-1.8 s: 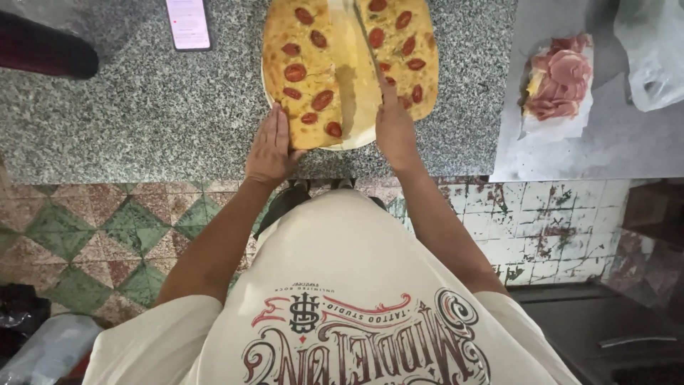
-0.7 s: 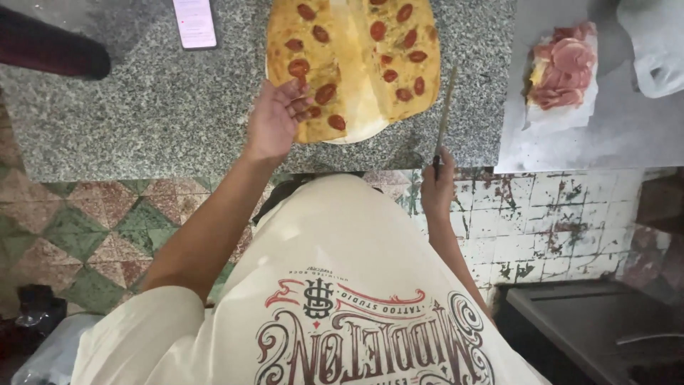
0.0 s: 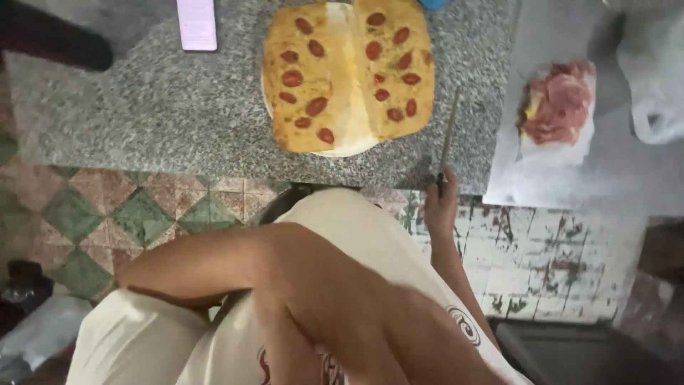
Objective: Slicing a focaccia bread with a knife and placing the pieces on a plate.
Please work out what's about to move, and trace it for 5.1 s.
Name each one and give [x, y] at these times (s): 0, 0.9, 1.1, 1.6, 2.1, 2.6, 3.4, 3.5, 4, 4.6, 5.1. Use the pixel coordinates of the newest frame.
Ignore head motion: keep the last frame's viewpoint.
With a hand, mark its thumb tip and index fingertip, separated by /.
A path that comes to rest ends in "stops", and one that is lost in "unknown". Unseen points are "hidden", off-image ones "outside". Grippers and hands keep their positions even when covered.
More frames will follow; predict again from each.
black-handled bread knife: [449, 137] [480, 136] [467, 134] [458, 119] [533, 137] [486, 126] [421, 119] [422, 121] [437, 131] [435, 140] [456, 168]
tomato focaccia half: [300, 79] [300, 79] [300, 79] [300, 79] [300, 79] [305, 83] [334, 95] [337, 98] [329, 101] [338, 92] [332, 90]
tomato focaccia half: [395, 68] [395, 68] [395, 68] [402, 78] [467, 91] [466, 85] stops
left hand: [387, 273]/[427, 246] [433, 112]/[434, 100] [406, 31]/[396, 26] [381, 11]/[373, 24] [450, 43]/[454, 30] [282, 36]/[276, 19] [361, 49]/[359, 57] [370, 62]/[370, 66] [264, 81]/[259, 90] [286, 70]/[281, 60] outside
right hand: [435, 188]/[446, 169] [458, 180]/[461, 183] [444, 174]/[435, 163] [434, 148]/[432, 145] [496, 161]/[497, 162] [459, 174]/[456, 166] [410, 161]/[405, 146] [413, 163]/[410, 162] [424, 170]/[416, 153] [422, 176]/[426, 182] [430, 212]/[427, 205]

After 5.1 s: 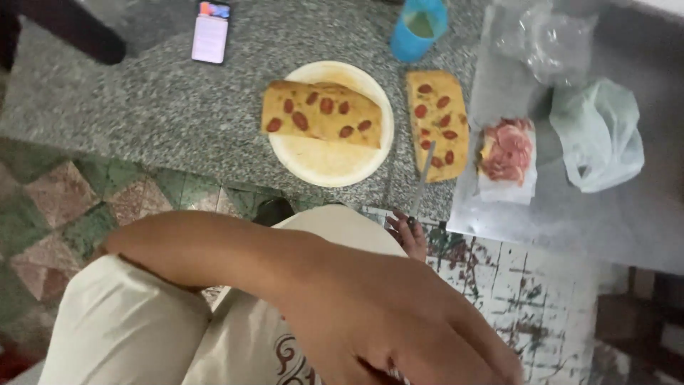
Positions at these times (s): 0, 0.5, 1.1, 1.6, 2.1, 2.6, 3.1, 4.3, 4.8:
black-handled bread knife: [422, 182] [347, 163] [229, 181] [264, 235] [330, 281] [334, 306] [354, 312] [380, 209] [389, 115]
left hand: [440, 377]/[487, 373] outside [107, 207]/[111, 211] [91, 192]/[92, 201] [84, 233]/[98, 232] [144, 210]/[159, 206] [217, 199]/[225, 192] [251, 87]/[253, 85] [252, 85]/[257, 82]
right hand: [398, 221]/[396, 216] [335, 218]/[336, 213] [221, 233]/[225, 224] [234, 254]/[243, 246] [302, 307]/[309, 306] [312, 332]/[313, 335] [337, 339]/[341, 334] [354, 241]/[357, 236] [368, 153]/[373, 141]

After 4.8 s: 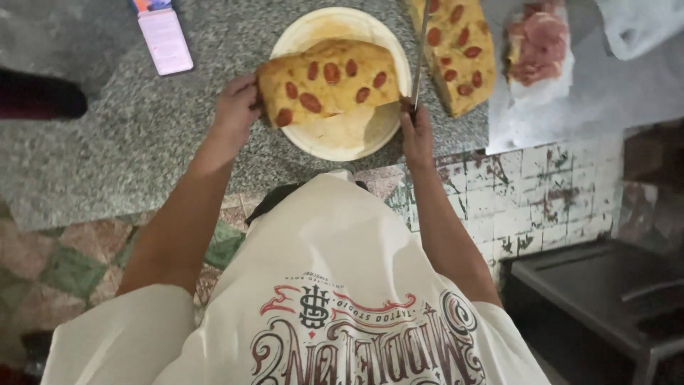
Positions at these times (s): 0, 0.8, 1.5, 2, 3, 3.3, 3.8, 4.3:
black-handled bread knife: [419, 62] [428, 62] [429, 82] [415, 102] [421, 99] [410, 109] [412, 99] [406, 100]
tomato focaccia half: [328, 81] [344, 76] [345, 77] [342, 78] [344, 80] [344, 82] [341, 82] hidden
left hand: [257, 85]/[258, 76] [276, 80]/[290, 72] [371, 78]/[373, 57] [403, 78]/[406, 44] [404, 81]/[401, 51] [403, 80]/[403, 57] [402, 85]/[400, 58] unknown
right hand: [407, 114]/[408, 98] [422, 106]/[416, 93] [437, 126]/[435, 106] [412, 143]/[414, 124] [411, 133]/[409, 120] [400, 148]/[404, 135] [402, 133]/[404, 118] [398, 133]/[401, 119]

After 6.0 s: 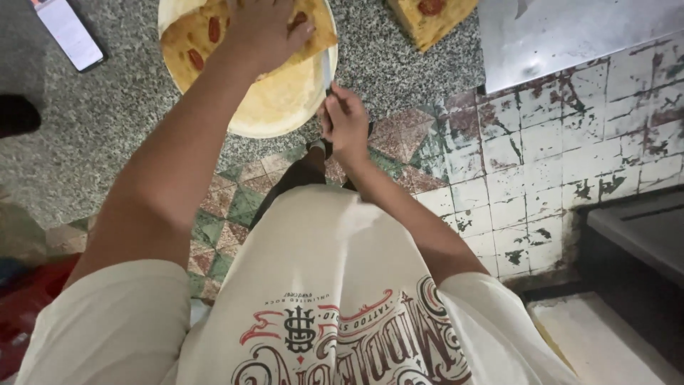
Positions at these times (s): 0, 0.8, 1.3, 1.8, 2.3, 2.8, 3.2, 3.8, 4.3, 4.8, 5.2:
black-handled bread knife: [325, 53] [322, 32] [314, 34] [306, 43] [306, 40] [308, 42] [291, 34] [280, 34] [283, 48] [274, 44] [253, 17]
tomato focaccia half: hidden hidden [237, 36] [237, 40] [225, 37] [226, 39] [231, 40] [236, 41] [230, 39] [223, 36] [217, 33]
right hand: [327, 95]/[324, 89] [329, 65]/[323, 57] [328, 65]/[322, 62] [318, 76]/[314, 73] [324, 79]/[319, 65] [334, 87]/[329, 81] [311, 69]/[306, 69] [299, 65]/[298, 65] [303, 81]/[299, 79] [297, 82]/[297, 86] [292, 66]/[293, 63]

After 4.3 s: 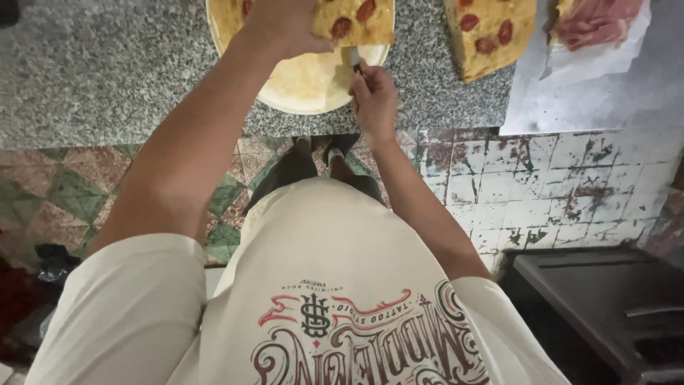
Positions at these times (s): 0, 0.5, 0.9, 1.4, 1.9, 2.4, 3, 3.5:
black-handled bread knife: [351, 37] [347, 30] outside [339, 1] outside [328, 1] [317, 24] [315, 27]
tomato focaccia half: [303, 9] [300, 4] outside outside outside [301, 2] [298, 13] [290, 12]
right hand: [358, 74]/[355, 71] [354, 73]/[353, 77] [354, 57]/[355, 54] [361, 64]/[359, 55] [351, 56]/[351, 51] [341, 66]/[342, 59] [328, 74]/[329, 69] [327, 75]/[327, 70]

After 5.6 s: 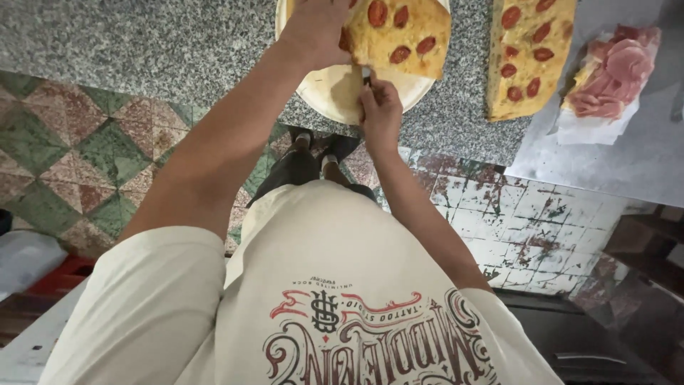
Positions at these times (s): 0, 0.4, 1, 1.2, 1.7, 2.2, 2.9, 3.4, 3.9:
black-handled bread knife: [366, 48] [360, 55] [360, 49] [361, 43] [366, 44] [360, 41] [356, 46] [357, 43] [352, 39]
tomato focaccia half: hidden [371, 34] [372, 34] [372, 29] [372, 22] stops
right hand: [366, 89]/[366, 89] [360, 94]/[360, 94] [361, 84]/[361, 87] [363, 78]/[363, 75] [373, 89]/[371, 85] [366, 82]/[364, 77] [360, 85]/[359, 82] [365, 80]/[364, 78] [362, 71]/[360, 70]

